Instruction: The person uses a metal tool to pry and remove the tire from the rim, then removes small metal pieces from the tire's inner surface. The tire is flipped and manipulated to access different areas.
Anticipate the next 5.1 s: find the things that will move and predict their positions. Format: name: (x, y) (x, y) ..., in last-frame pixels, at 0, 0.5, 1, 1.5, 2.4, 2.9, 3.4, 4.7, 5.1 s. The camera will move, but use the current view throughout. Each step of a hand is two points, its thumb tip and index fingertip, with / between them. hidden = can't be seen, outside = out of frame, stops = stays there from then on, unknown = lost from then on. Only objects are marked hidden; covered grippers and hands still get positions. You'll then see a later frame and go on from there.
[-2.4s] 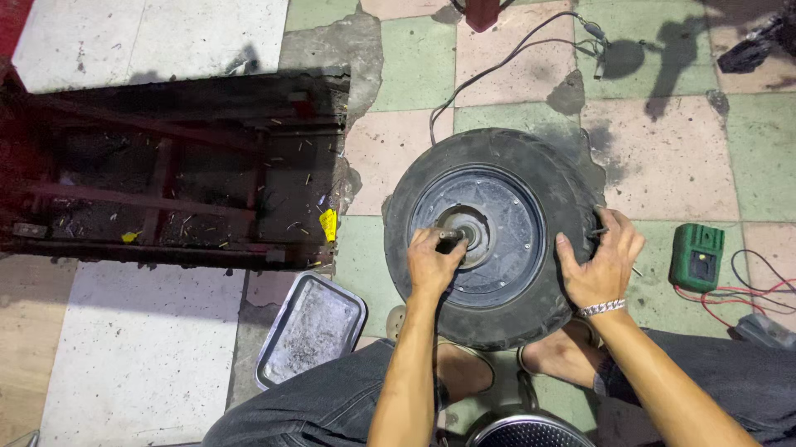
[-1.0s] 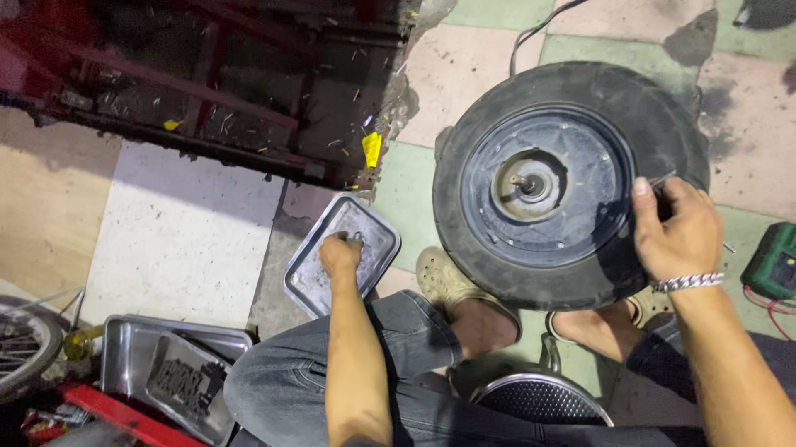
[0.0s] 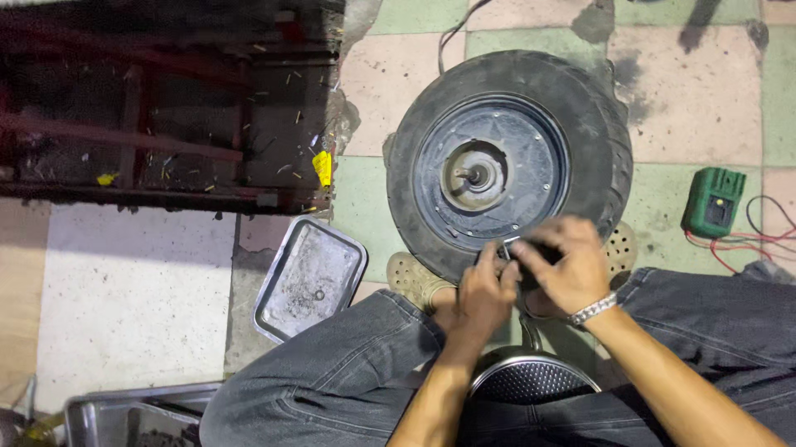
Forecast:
black tire on blue-grey hub motor wheel: (507, 169) (466, 176) (454, 188) (457, 194) (471, 217) (487, 227) (485, 254) (503, 329) (508, 330)
long metal hex key: (515, 241) (450, 247) (439, 266) (444, 267) (493, 309) (513, 331) (509, 332) (573, 396) (585, 386)
left hand: (511, 270)/(500, 247) (458, 250)/(455, 243) (440, 271)/(442, 261) (447, 270)/(428, 276) (528, 324)/(512, 299) (492, 278)/(478, 288) (514, 266)/(500, 269) (591, 432)/(538, 367) (606, 442)/(557, 386)
right hand: (523, 246)/(536, 230) (564, 207)/(575, 209) (551, 225)/(565, 219) (537, 233)/(561, 226) (554, 259)/(576, 255) (556, 281)/(591, 270) (510, 372)/(505, 368) (591, 432)/(646, 345) (613, 418)/(659, 333)

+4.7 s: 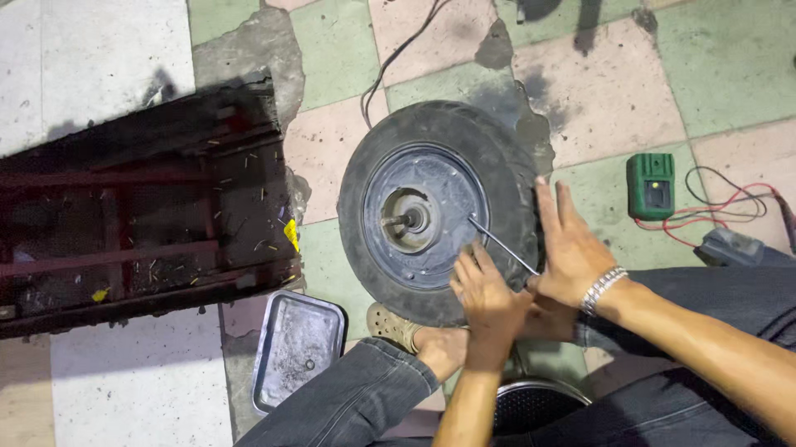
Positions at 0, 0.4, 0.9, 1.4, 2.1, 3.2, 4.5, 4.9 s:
black tire on blue-grey hub motor wheel: (438, 214) (448, 221) (461, 226) (471, 232) (488, 232) (492, 235) (501, 216) (500, 222)
long metal hex key: (504, 246) (522, 244) (538, 244) (558, 239) (555, 161) (543, 190) (569, 202) (559, 240)
left hand: (536, 281)/(474, 235) (554, 290)/(498, 252) (569, 298)/(513, 261) (574, 302)/(510, 266) (568, 292)/(514, 252) (496, 198)/(502, 190) (516, 213)/(521, 204) (518, 225)/(517, 220)
right hand: (533, 279)/(551, 177) (556, 268)/(571, 175) (578, 260)/(582, 182) (608, 101)/(578, 84) (589, 167)/(610, 193) (566, 183)/(572, 191) (612, 197)/(607, 211) (585, 258)/(582, 284)

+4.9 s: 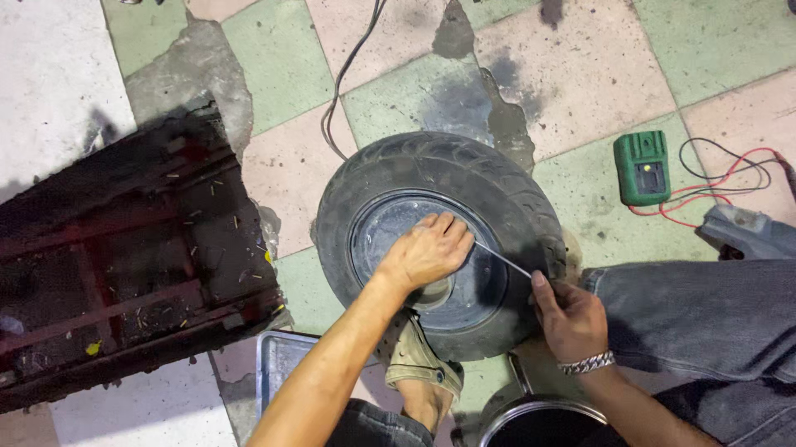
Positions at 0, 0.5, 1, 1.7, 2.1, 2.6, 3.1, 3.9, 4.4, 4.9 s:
black tire on blue-grey hub motor wheel: (439, 246) (444, 247) (447, 235) (447, 247) (445, 252) (445, 263) (443, 269) (436, 272) (438, 265) (437, 260)
long metal hex key: (504, 260) (525, 255) (535, 229) (517, 240) (521, 249) (534, 260) (541, 263) (529, 223) (451, 233) (447, 243)
left hand: (457, 249)/(456, 242) (495, 249)/(479, 240) (505, 229)/(485, 226) (469, 237)/(475, 130) (474, 242)/(477, 130) (492, 262)/(466, 148) (539, 272)/(496, 182) (547, 220)/(539, 204) (438, 173)/(417, 149) (442, 249)/(443, 234)
right hand: (535, 276)/(537, 301) (566, 269)/(554, 290) (583, 229)/(578, 253) (563, 264)/(574, 260) (563, 270)/(582, 262) (567, 256)/(571, 225) (572, 255)/(567, 228) (566, 212)/(548, 219) (553, 200)/(547, 199) (551, 190)/(546, 190)

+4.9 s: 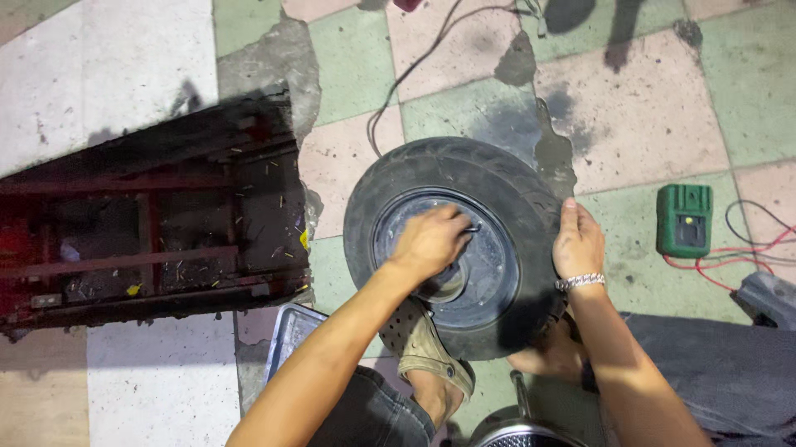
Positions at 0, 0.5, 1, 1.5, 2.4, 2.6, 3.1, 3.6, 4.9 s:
black tire on blue-grey hub motor wheel: (454, 248) (442, 236) (446, 232) (450, 225) (441, 207) (442, 202) (438, 193) (444, 185) (440, 179)
long metal hex key: (465, 230) (400, 205) (395, 193) (426, 187) (404, 165) (406, 168) (401, 160) (396, 157) (387, 155)
left hand: (459, 234)/(463, 222) (407, 209)/(408, 202) (428, 199)/(434, 189) (429, 192)/(427, 179) (425, 216)/(395, 165) (420, 216)/(401, 170) (413, 202)/(394, 157) (410, 203)/(390, 152) (378, 179)/(379, 166)
right hand: (569, 199)/(567, 203) (474, 140)/(510, 130) (483, 140)/(518, 130) (466, 145)/(508, 106) (436, 198)/(409, 160) (440, 200)/(417, 164) (439, 192)/(411, 156) (425, 181)/(414, 151) (406, 149)/(405, 139)

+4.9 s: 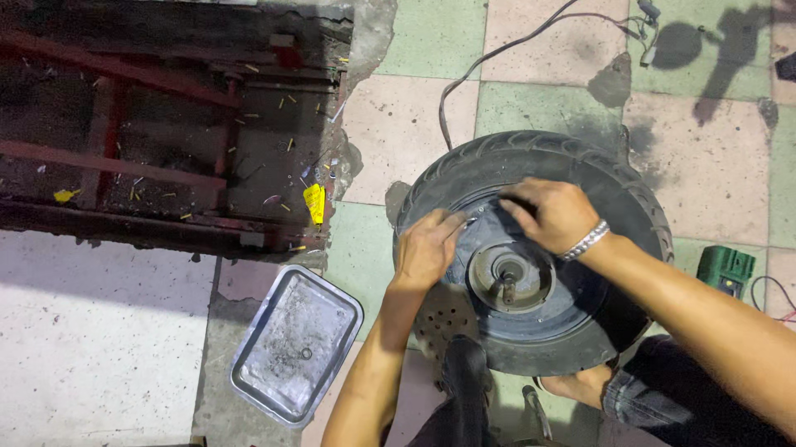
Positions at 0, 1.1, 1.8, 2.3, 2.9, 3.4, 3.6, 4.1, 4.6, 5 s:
long metal hex key: (478, 206) (442, 223) (445, 208) (439, 213) (441, 233) (456, 228) (452, 236) (471, 223) (387, 256) (402, 235)
left hand: (460, 227)/(465, 214) (467, 238)/(466, 213) (443, 235)/(431, 206) (447, 243)/(408, 215) (479, 268)/(425, 218) (483, 264)/(468, 254) (470, 262)/(453, 247) (472, 223)/(470, 217) (391, 267)/(389, 252) (438, 244)/(437, 237)
right hand: (504, 209)/(502, 196) (489, 263)/(470, 206) (477, 226)/(468, 199) (477, 222)/(475, 203) (465, 237)/(449, 215) (467, 255)/(472, 249) (469, 249)/(468, 240) (593, 209)/(651, 178) (599, 214)/(650, 198) (595, 216)/(643, 201)

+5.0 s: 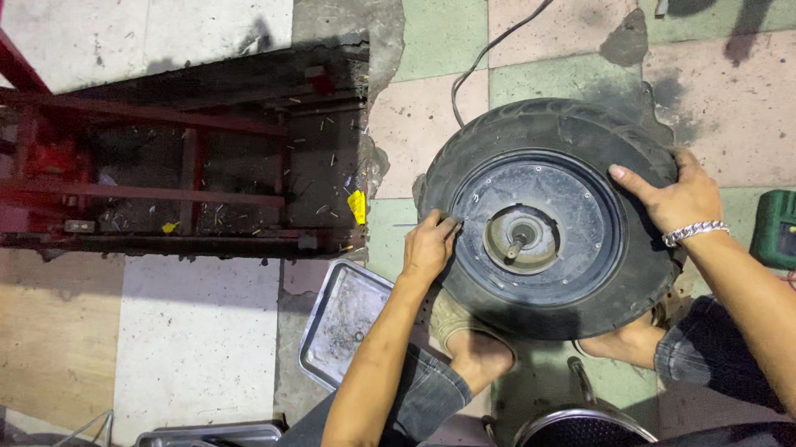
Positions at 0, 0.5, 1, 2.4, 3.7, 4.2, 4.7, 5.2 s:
long metal hex key: (423, 223) (431, 229) (451, 224) (461, 234) (445, 232) (441, 264) (463, 257) (458, 261)
left hand: (458, 228)/(457, 221) (461, 232)/(462, 226) (456, 228)/(452, 218) (452, 254)/(449, 266) (458, 227)/(456, 232) (473, 262)/(471, 259) (467, 267)/(471, 263) (465, 263)/(444, 244)
right hand: (614, 177)/(675, 155) (614, 183)/(673, 160) (610, 175)/(673, 156) (640, 171)/(668, 161) (630, 166)/(661, 157) (631, 170)/(660, 160) (629, 171)/(659, 159) (631, 170)/(678, 157)

